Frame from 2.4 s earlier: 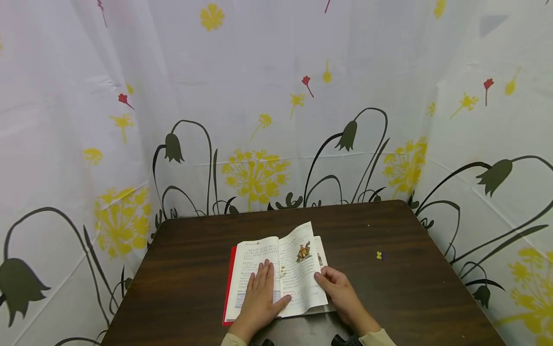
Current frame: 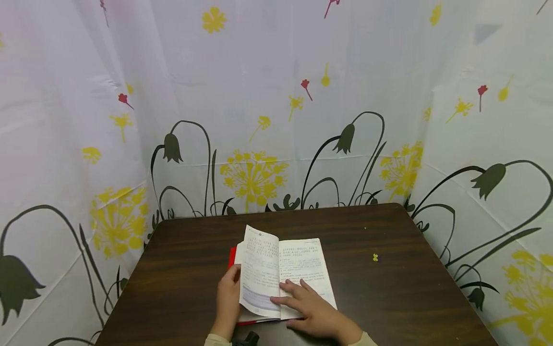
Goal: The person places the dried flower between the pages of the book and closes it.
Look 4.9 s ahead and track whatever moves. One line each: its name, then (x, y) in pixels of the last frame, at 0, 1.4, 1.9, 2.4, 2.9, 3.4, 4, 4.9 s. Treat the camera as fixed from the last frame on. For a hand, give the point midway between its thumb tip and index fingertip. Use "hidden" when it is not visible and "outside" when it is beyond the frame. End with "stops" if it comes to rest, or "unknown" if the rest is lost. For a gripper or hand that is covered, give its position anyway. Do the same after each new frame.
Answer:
left hand: (236, 264) (269, 274) stops
right hand: (268, 309) (272, 313) (294, 286) (342, 249) (368, 250) (364, 254) stops

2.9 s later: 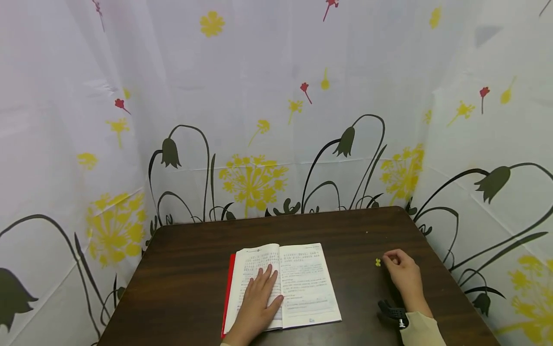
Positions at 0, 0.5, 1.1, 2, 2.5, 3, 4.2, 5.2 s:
small yellow dried flower: (378, 261) (377, 261) (376, 262) (374, 261) (335, 263) (295, 273) (289, 288) hidden
right hand: (370, 254) (367, 259) (367, 261) (364, 259) (328, 262) (288, 270) (285, 274) unknown

